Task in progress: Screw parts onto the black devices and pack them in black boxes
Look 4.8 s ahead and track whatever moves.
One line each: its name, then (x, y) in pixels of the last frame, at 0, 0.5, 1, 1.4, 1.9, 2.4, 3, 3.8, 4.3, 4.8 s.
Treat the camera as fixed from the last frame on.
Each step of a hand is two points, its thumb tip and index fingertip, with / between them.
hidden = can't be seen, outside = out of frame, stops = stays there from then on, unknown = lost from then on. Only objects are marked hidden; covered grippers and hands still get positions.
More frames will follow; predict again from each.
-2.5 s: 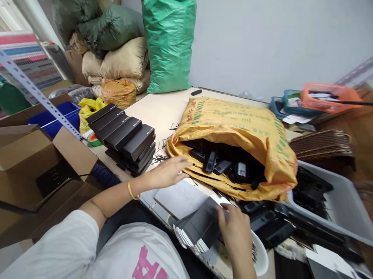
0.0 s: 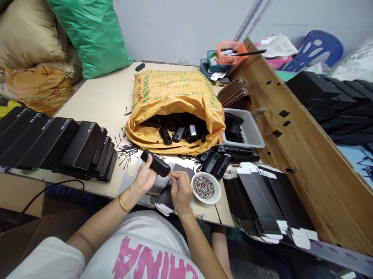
black plastic device: (156, 164) (157, 167) (150, 152) (155, 145) (157, 150) (157, 150) (157, 150) (157, 150) (157, 150) (155, 147)
black cardboard box: hidden hidden hidden (175, 186) (166, 186) (167, 194) (164, 195) (159, 193) (146, 192) (140, 155)
left hand: (152, 152)/(154, 154) (155, 163)/(153, 160) (150, 147)/(151, 147) (169, 166)/(165, 148) (171, 166)/(177, 165) (175, 171)/(169, 160) (172, 179)/(164, 157) (168, 178)/(161, 155) (154, 170)/(151, 156) (146, 163)/(137, 149)
right hand: (173, 174)/(169, 176) (189, 171)/(188, 173) (202, 179)/(201, 181) (185, 175)/(186, 167) (187, 160)/(190, 160) (177, 163)/(175, 167) (177, 157)/(174, 163) (172, 163)/(171, 165) (164, 168)/(163, 167) (152, 154)/(157, 150)

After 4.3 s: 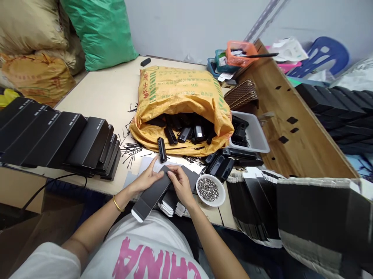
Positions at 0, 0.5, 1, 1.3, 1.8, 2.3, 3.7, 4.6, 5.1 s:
black plastic device: (162, 150) (161, 147) (180, 155) (174, 163) hidden hidden hidden hidden hidden
black cardboard box: (152, 194) (146, 155) (156, 159) (152, 162) (159, 164) (158, 158) (155, 159) (159, 156) (160, 158)
left hand: (163, 172)/(157, 156) (153, 164)/(144, 149) (155, 165)/(155, 149) (157, 169)/(160, 153) (157, 169)/(160, 154) (162, 163)/(159, 146) (158, 163)/(151, 145) (160, 162)/(157, 144) (165, 163)/(154, 144)
right hand: (172, 170)/(171, 169) (158, 154)/(162, 151) (187, 157)/(183, 154) (179, 158)/(178, 158) (177, 155)/(176, 159) (206, 184)/(205, 186) unknown

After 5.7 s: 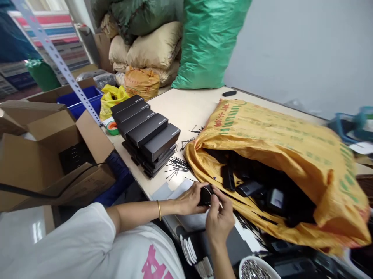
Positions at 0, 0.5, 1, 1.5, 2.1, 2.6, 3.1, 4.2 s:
black cardboard box: (206, 195) (204, 196) (184, 143) (162, 137) (158, 140) stops
black plastic device: (228, 178) (228, 178) (228, 178) (228, 178) (230, 179) (223, 180) (218, 198) (211, 190)
left hand: (207, 212)/(206, 184) (207, 211)/(205, 182) (196, 157)/(191, 131) (179, 137)/(181, 119) (240, 192)/(232, 175) (233, 186)/(228, 179) (224, 193)/(226, 197) (214, 195)/(214, 190)
right hand: (212, 197)/(210, 189) (208, 195)/(208, 189) (242, 210)/(244, 197) (226, 219)/(222, 217) (267, 270)/(258, 269) (252, 278)/outside (266, 270)/(264, 271) (235, 230)/(238, 226)

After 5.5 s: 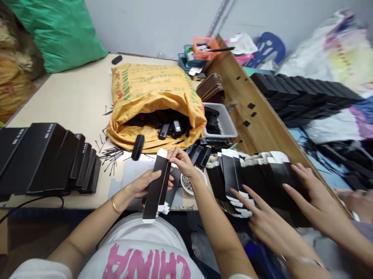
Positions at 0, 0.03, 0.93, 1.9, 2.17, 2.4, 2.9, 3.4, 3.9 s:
black plastic device: (138, 147) (138, 147) (138, 147) (147, 153) (140, 151) hidden hidden hidden hidden
black cardboard box: (156, 186) (156, 188) (157, 191) (129, 162) (129, 163) (129, 161) (139, 156) (147, 157) (143, 161)
left hand: (163, 167)/(172, 172) (162, 166)/(169, 168) (163, 175)/(153, 153) (131, 167)/(132, 153) (132, 170)/(131, 153) (132, 168)/(128, 150) (143, 163)/(133, 143) (149, 165)/(142, 144) (152, 166)/(141, 149)
right hand: (172, 156)/(176, 158) (172, 156)/(175, 157) (166, 157)/(163, 160) (155, 149)/(152, 145) (145, 153)/(137, 146) (146, 149)/(142, 148) (153, 157)/(152, 159) (159, 146)/(161, 141) (142, 159)/(141, 156)

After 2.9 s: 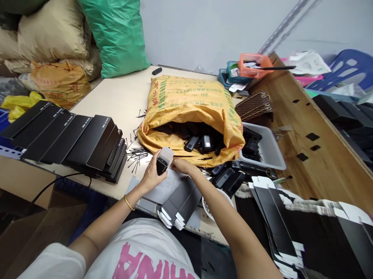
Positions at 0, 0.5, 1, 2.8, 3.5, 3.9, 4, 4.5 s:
black cardboard box: (163, 163) (170, 166) (167, 169) (30, 119) hidden hidden hidden hidden
black cardboard box: hidden hidden hidden (182, 201) (196, 225) (181, 200) (179, 196) (171, 199)
left hand: (165, 171)/(160, 149) (170, 174)/(168, 152) (173, 176)/(166, 157) (77, 127)/(68, 95) (193, 189)/(197, 193) (189, 184)/(186, 175) (187, 182)/(181, 166) (181, 177)/(174, 165)
right hand: (174, 168)/(172, 169) (186, 158)/(188, 154) (167, 167)/(166, 163) (187, 193)/(194, 185) (196, 180)/(199, 182) (206, 178)/(205, 176) (200, 178)/(199, 172) (185, 172)/(184, 175)

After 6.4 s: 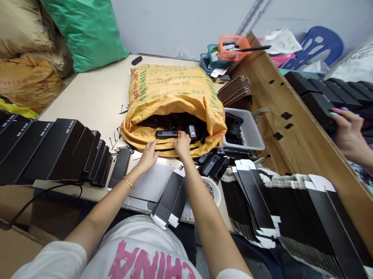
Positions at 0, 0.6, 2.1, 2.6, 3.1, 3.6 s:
black plastic device: (167, 134) (173, 152) (165, 168) (163, 169) (158, 165) (160, 160)
left hand: (157, 152)/(159, 140) (164, 153)/(170, 154) (162, 160)/(164, 160) (161, 161)/(161, 160) (157, 163)/(153, 158) (158, 160)/(156, 154)
right hand: (176, 138)/(176, 133) (171, 152)/(179, 141) (200, 189)/(201, 185) (182, 180)/(179, 180) (177, 179)/(173, 175) (162, 170)/(166, 157)

